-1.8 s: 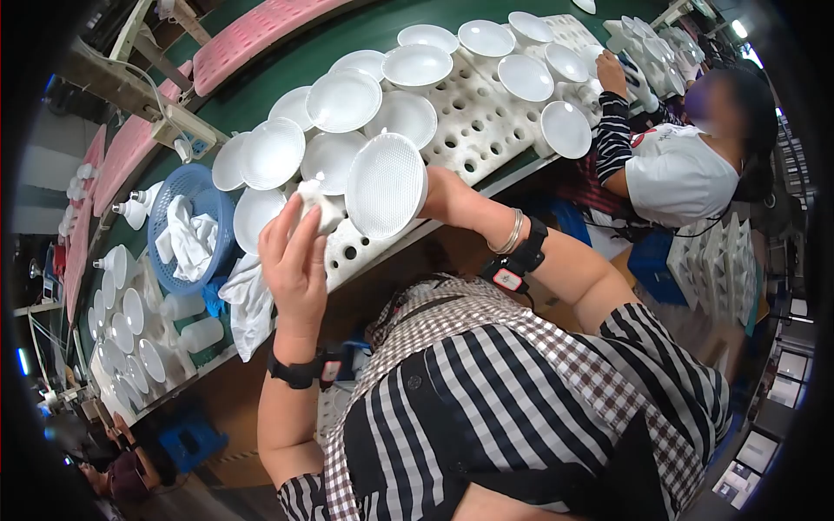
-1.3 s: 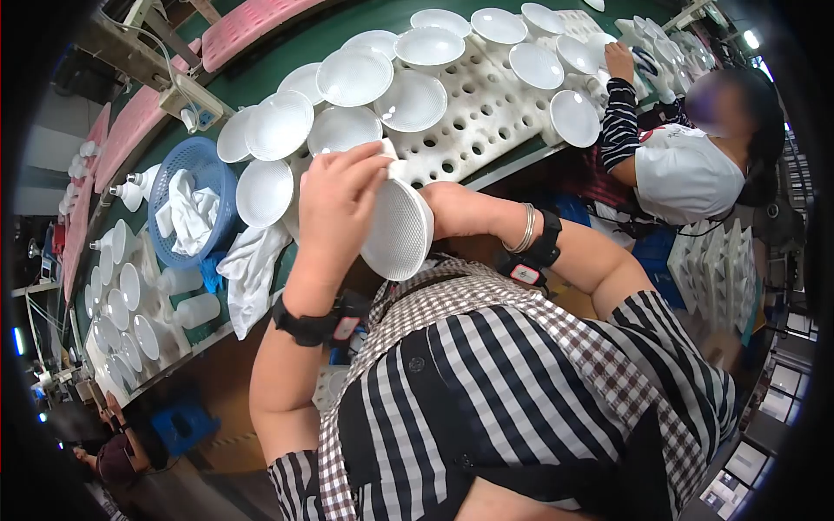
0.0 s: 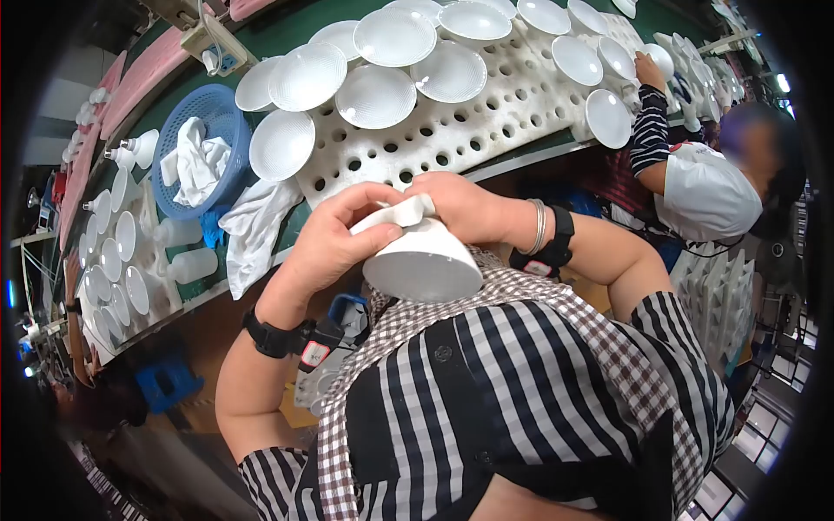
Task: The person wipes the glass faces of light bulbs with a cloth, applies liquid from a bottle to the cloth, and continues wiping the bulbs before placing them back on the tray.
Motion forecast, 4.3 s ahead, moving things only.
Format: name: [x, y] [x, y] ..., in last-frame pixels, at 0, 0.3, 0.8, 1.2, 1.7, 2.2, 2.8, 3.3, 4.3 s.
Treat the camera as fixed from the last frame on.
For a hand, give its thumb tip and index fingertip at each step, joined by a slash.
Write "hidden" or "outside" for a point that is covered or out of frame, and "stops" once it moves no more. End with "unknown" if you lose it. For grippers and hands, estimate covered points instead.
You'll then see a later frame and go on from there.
white reflector light bulb: [422, 260] [455, 260] [456, 270] [456, 274] [456, 272] [455, 271] [462, 262] [447, 241] [419, 181]
white sponge block: [395, 215] [400, 216] [409, 231] [406, 230] [377, 226] [402, 246] [375, 255] [342, 181] [337, 177]
left hand: [396, 232]/[400, 201] [401, 248]/[421, 197] [406, 257]/[430, 212] [403, 263]/[426, 213] [382, 251]/[386, 203] [399, 277]/[413, 243] [374, 286]/[376, 255] [349, 203]/[344, 180] [336, 200]/[332, 176]
right hand: [419, 235]/[411, 221] [442, 249]/[429, 237] [436, 256]/[429, 246] [436, 262]/[427, 250] [443, 260]/[440, 251] [440, 261]/[434, 254] [450, 249]/[447, 241] [445, 243]/[428, 225] [446, 197]/[443, 179]

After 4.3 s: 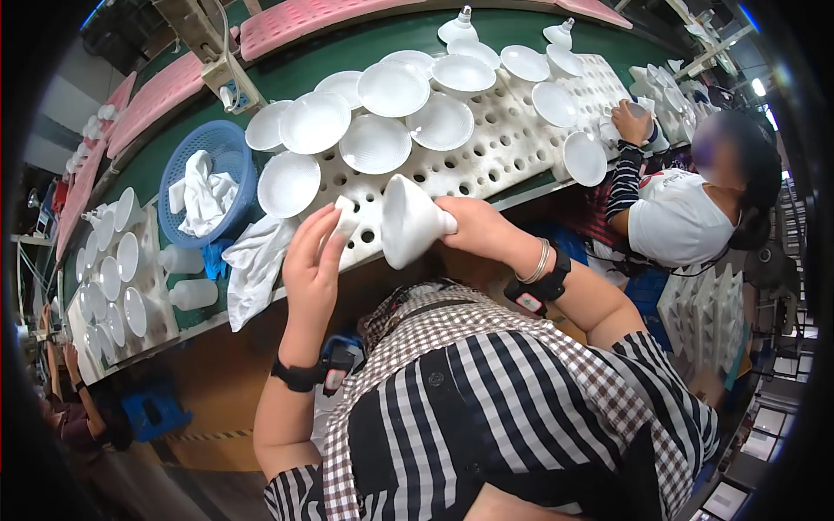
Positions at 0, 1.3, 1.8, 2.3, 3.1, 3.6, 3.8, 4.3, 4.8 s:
white reflector light bulb: [413, 223] [404, 216] [408, 201] [401, 206] [390, 214] [411, 202] [421, 193] [430, 215] [427, 201]
white sponge block: [344, 216] [359, 201] [365, 203] [376, 217] [352, 225] [369, 234] [338, 188] [356, 191] [363, 187]
left hand: [343, 236]/[340, 215] [372, 214]/[370, 198] [365, 220]/[361, 201] [379, 223]/[377, 205] [373, 215]/[361, 201] [365, 201]/[371, 197] [344, 206]/[343, 186] [370, 194]/[367, 176] [371, 171]/[371, 166]
right hand: [438, 237]/[435, 221] [431, 237]/[437, 222] [428, 217]/[445, 220] [424, 216]/[427, 228] [421, 239]/[424, 216] [431, 237]/[432, 158] [452, 188]/[424, 174] [463, 167]/[407, 209] [466, 203]/[443, 162]

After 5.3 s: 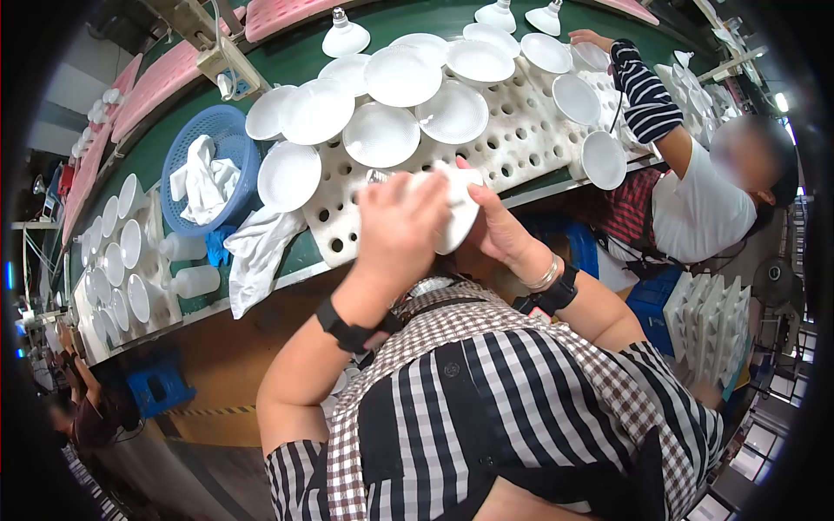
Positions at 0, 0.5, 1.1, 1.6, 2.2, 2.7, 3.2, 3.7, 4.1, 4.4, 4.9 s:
white reflector light bulb: [452, 204] [459, 227] [447, 216] [365, 217] [284, 227] [263, 177] [301, 176] [248, 227] [307, 202] [359, 158] [397, 138]
white sponge block: [420, 186] [390, 186] [340, 232] stops
white wiping cloth: [261, 251] [261, 251] [257, 246] [244, 258] [215, 263] [268, 231] [180, 299] [326, 170] [245, 243] [226, 248] [256, 269]
left hand: [428, 204]/[433, 181] [392, 206]/[390, 180] [278, 236]/[267, 224] [222, 263]/[224, 255] [184, 261]/[193, 255] [234, 247]/[229, 227] [142, 299]/[133, 284] [303, 209]/[272, 158] [189, 226]/[189, 221] [190, 256]/[178, 229] [337, 133]/[331, 98]
right hand: [473, 184]/[449, 166] [495, 185]/[434, 187] [473, 167]/[414, 193] [350, 187]/[333, 192] [230, 219]/[238, 202] [251, 164]/[229, 194] [294, 137]/[272, 117] [292, 189]/[271, 169] [311, 246]/[266, 159] [430, 103]/[324, 91] [490, 174]/[443, 17]

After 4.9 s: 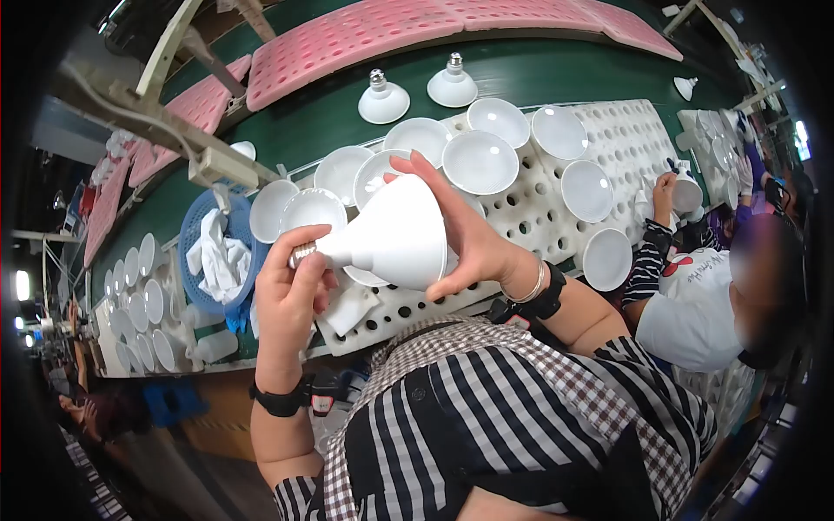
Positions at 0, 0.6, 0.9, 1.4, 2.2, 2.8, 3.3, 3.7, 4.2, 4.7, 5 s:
white reflector light bulb: [391, 237] [307, 115] [300, 134] [197, 198] stops
white reflector light bulb: [480, 162] [480, 162] [496, 173] [503, 176] [516, 224] [467, 277] [405, 280] [389, 308] [380, 297] stops
white sponge block: [348, 307] [348, 307] [348, 307] [348, 307] [348, 307] [347, 304] [341, 302] [343, 293] [344, 285] [358, 281] [339, 282]
left hand: [330, 262]/[327, 227] [274, 133]/[274, 111] [286, 118]/[283, 111] [294, 130]/[292, 113] [300, 337]/[298, 325] [336, 330]/[325, 315] [348, 334]/[343, 313] [354, 321]/[349, 304] [351, 327]/[351, 312] [362, 325]/[364, 312] [334, 318]/[330, 302]
right hand: [436, 300]/[411, 152] [474, 173]/[459, 136] [520, 172]/[508, 166] [520, 174]/[513, 159] [487, 188]/[491, 182] [496, 291]/[487, 288] [415, 322]/[416, 317] [401, 346]/[403, 338] [396, 347]/[396, 321] [399, 341]/[395, 320] [405, 335]/[402, 319]

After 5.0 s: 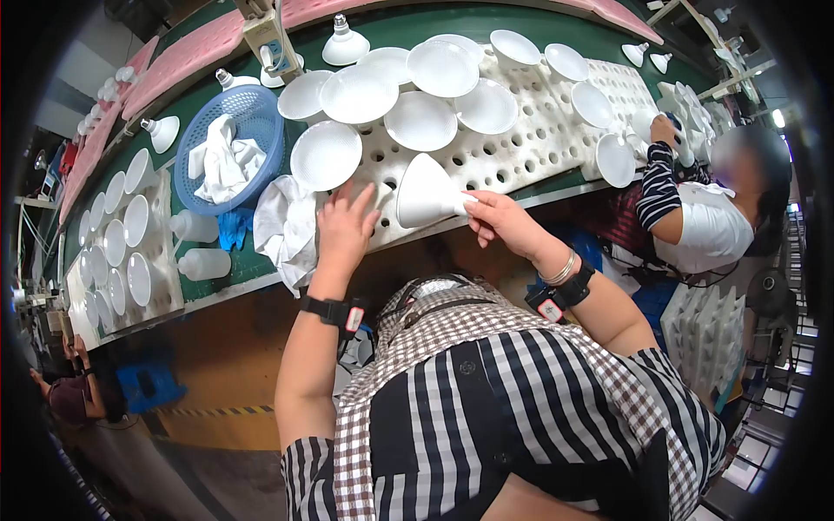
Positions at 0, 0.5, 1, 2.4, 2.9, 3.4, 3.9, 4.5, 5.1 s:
white reflector light bulb: [427, 193] [397, 200] [431, 185] [548, 89] [548, 73] [528, 114] [528, 105] [521, 99] [519, 111]
white sponge block: [365, 194] [358, 210] stops
white wiping cloth: [285, 229] [282, 233] [429, 171] [549, 50] [467, 51] [556, 37] [470, 49] [483, 18] [476, 90]
left hand: [367, 211]/[366, 186] [278, 245]/[273, 241] [422, 184]/[417, 176] [534, 75]/[529, 57] [454, 36]/[451, 40] [540, 51]/[531, 48] [458, 44]/[459, 54] [488, 40]/[475, 27] [482, 89]/[471, 85]
right hand: [466, 207]/[455, 200] [426, 212]/[431, 196] [463, 209]/[456, 194] [554, 118]/[557, 118] [562, 103]/[564, 106] [529, 125]/[515, 106] [524, 102]/[505, 86] [515, 102]/[501, 83] [515, 130]/[505, 112]

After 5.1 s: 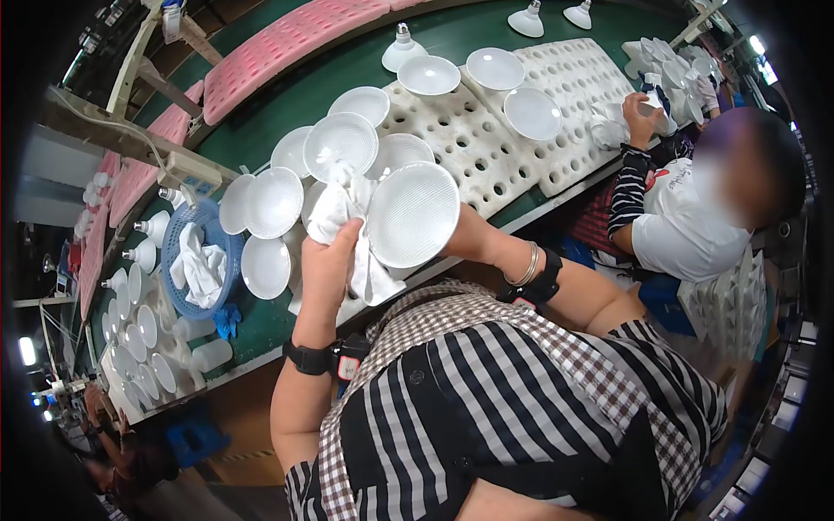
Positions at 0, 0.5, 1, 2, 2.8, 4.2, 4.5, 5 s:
white reflector light bulb: [413, 215] [379, 231] [411, 260] [401, 267] [397, 262] [378, 294] [361, 260] [376, 234]
white wiping cloth: [349, 228] [486, 261] [371, 210] [359, 292] stops
left hand: [356, 223]/[350, 203] [450, 273]/[462, 247] [371, 219]/[364, 206] [378, 241]/[390, 225] [376, 238]/[385, 215] [355, 252]/[345, 236] [305, 250]/[295, 236] [317, 259]/[308, 247]
right hand: [407, 250]/[398, 219] [438, 272]/[425, 253] [418, 245]/[413, 234] [413, 256]/[399, 242] [421, 267]/[397, 241] [360, 269]/[356, 247] [390, 242]/[363, 184] [398, 241]/[370, 174]

